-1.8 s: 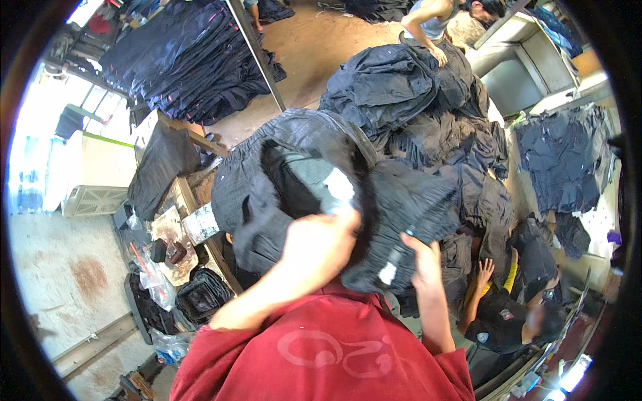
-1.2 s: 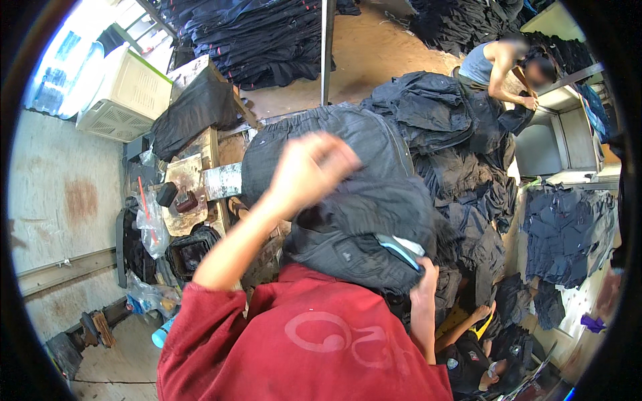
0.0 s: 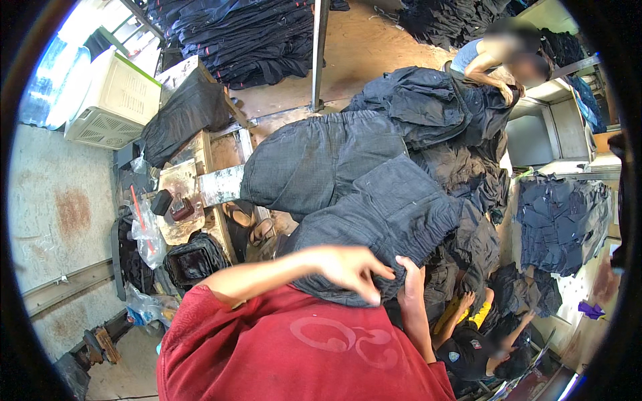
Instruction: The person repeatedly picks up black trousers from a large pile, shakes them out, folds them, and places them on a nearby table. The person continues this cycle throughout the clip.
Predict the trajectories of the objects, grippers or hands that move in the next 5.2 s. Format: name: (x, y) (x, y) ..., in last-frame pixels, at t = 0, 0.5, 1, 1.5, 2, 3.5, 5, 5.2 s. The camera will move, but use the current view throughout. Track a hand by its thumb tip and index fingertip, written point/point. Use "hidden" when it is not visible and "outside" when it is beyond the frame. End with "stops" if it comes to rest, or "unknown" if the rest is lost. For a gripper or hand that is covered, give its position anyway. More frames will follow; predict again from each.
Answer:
bundle of black shorts: (376, 231) (406, 281) (373, 265) (382, 260) (448, 290) (386, 136) (417, 104) (410, 109)
black shorts: (316, 160) (328, 161) (417, 222) hidden hidden hidden hidden hidden
left hand: (373, 290)/(389, 266) (286, 114)/(279, 120) (377, 313)/(413, 310) (378, 340)/(418, 324) (347, 260)/(356, 242) (313, 155)/(301, 138) (307, 164)/(286, 147) (303, 165)/(288, 147)
right hand: (399, 261)/(403, 247) (453, 309)/(456, 295) (432, 289)/(430, 276) (415, 294)/(414, 289) (478, 312)/(478, 307) (437, 119)/(432, 119) (441, 84)/(446, 78) (423, 99)/(430, 85)

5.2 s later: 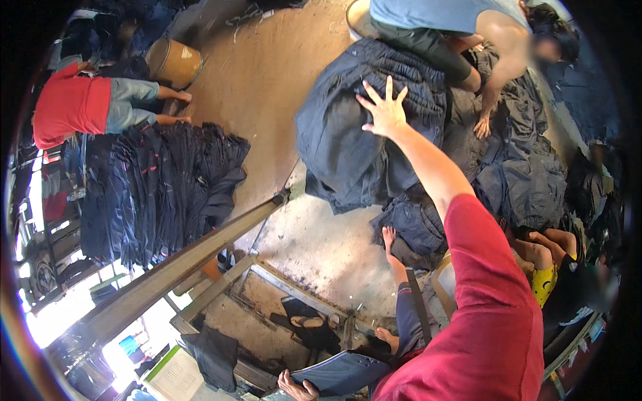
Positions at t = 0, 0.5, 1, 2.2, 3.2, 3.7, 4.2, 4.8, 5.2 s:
left hand: (305, 379)/(286, 371) (306, 380)/(286, 371) (302, 373)/(282, 365) (294, 361)/(269, 358) unknown
right hand: (368, 130)/(358, 97) (366, 123)/(358, 96) (384, 208)/(386, 190) (428, 358)/(429, 351) (447, 343)/(450, 336) (470, 305)/(469, 297) (446, 190)/(464, 184) (426, 107)/(455, 110) (449, 127)/(473, 130)

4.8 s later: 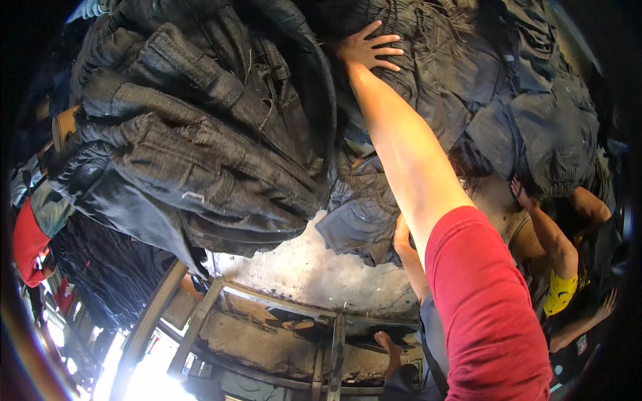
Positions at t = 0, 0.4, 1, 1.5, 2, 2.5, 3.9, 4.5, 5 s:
stack of black shorts: (411, 65) (420, 68) (471, 124) (478, 315) outside outside outside stops
black shorts: hidden hidden hidden hidden hidden hidden (376, 285) (376, 285) (408, 397)
right hand: (333, 34)/(390, 19) (389, 53)/(441, 47) (501, 148)/(495, 144) (524, 353)/(510, 350) outside outside (363, 231)/(365, 219) (396, 181)/(412, 165) (442, 357)/(452, 335)

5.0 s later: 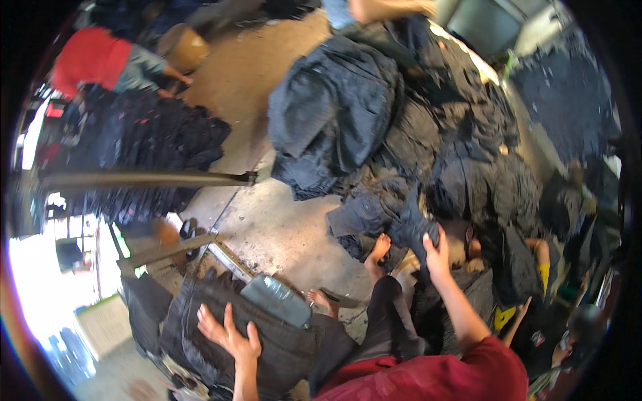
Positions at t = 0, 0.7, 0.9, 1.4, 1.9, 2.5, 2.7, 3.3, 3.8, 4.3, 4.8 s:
black shorts: (416, 226) outside outside (250, 344) (219, 396) outside outside outside outside outside outside
black shorts: hidden hidden hidden hidden hidden hidden hidden (232, 379) (415, 302) (365, 283) (342, 313)
left hand: (250, 322)/(226, 306) (234, 354)/(202, 339) (196, 338)/(182, 328) (165, 346)/(168, 335) outside outside outside outside outside outside outside
right hand: (427, 235)/(430, 228) outside unknown

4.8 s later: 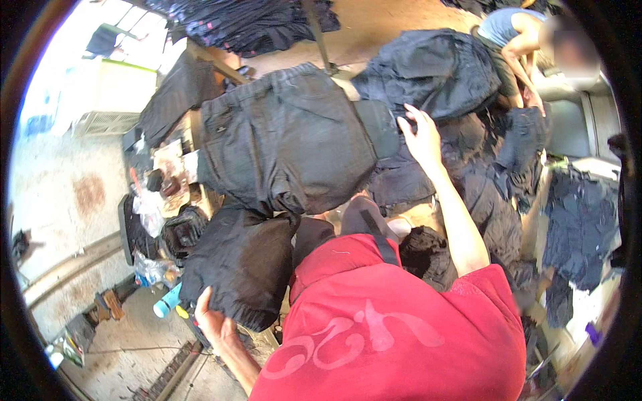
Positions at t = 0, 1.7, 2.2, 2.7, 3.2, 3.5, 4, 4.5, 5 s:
black shorts: (241, 263) (273, 286) (270, 269) (270, 254) (265, 245) (267, 244) (272, 249) (284, 253) (273, 242)
black shorts: hidden (285, 146) (289, 201) (369, 190) (418, 181) (420, 183) (394, 179) (394, 179) hidden
black shorts: hidden hidden (281, 136) (281, 136) (281, 136) (281, 136) (281, 136) (260, 138) (275, 150)
left hand: (207, 288)/(208, 276) (246, 320)/(241, 309) (247, 281)/(245, 269) (234, 265)/(239, 257) (220, 260)/(229, 254) (222, 262)/(232, 256) (237, 269)/(240, 261) (255, 276)/(258, 267) (248, 251)/(253, 242)
right hand: (400, 125)/(408, 110) (280, 87)/(289, 79) (335, 204)/(314, 181) (410, 199)/(421, 194) (435, 193)/(443, 192) (446, 187)/(446, 188) (364, 95)/(369, 80) (288, 139)/(288, 129) (304, 166)/(301, 153)

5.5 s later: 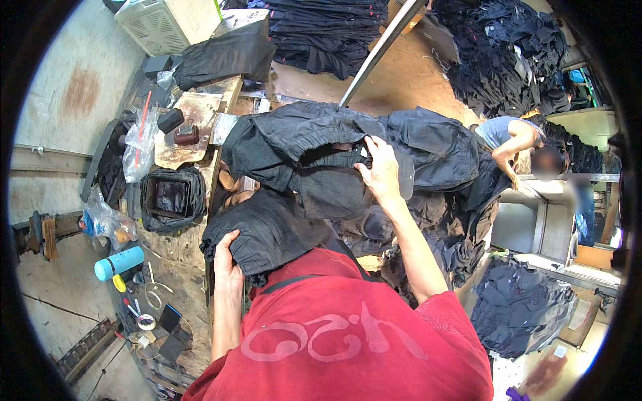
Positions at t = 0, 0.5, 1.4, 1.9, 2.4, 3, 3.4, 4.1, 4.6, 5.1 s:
black shorts: (266, 233) (265, 230) (268, 244) (277, 242) (272, 245) (257, 239) (260, 235) (270, 235) (261, 238) (238, 244)
black shorts: (306, 155) (308, 153) (378, 232) (374, 224) (374, 224) (374, 224) (374, 224) (374, 224) hidden hidden
black shorts: hidden hidden (303, 152) (303, 152) (308, 155) (309, 203) (337, 240) hidden hidden hidden
black shorts: hidden hidden hidden hidden hidden (322, 153) (322, 153) (322, 153) (320, 142) (266, 197)
left hand: (237, 231)/(242, 225) (231, 230)/(236, 224) (227, 247)/(232, 243) (240, 250)/(244, 245) (239, 259)/(244, 253) (234, 239)/(242, 233) (220, 234)/(229, 230) (231, 240)/(237, 235) (249, 256)/(243, 245) (237, 242)/(245, 229)
right hand: (355, 167)/(368, 138) (334, 159)/(323, 137) (392, 240)/(396, 239) (400, 147)/(407, 137) (358, 113)/(370, 113) (352, 239)/(347, 203) (353, 243)/(360, 230) (413, 177)/(422, 173) (378, 114)/(380, 109) (298, 283)/(279, 270)

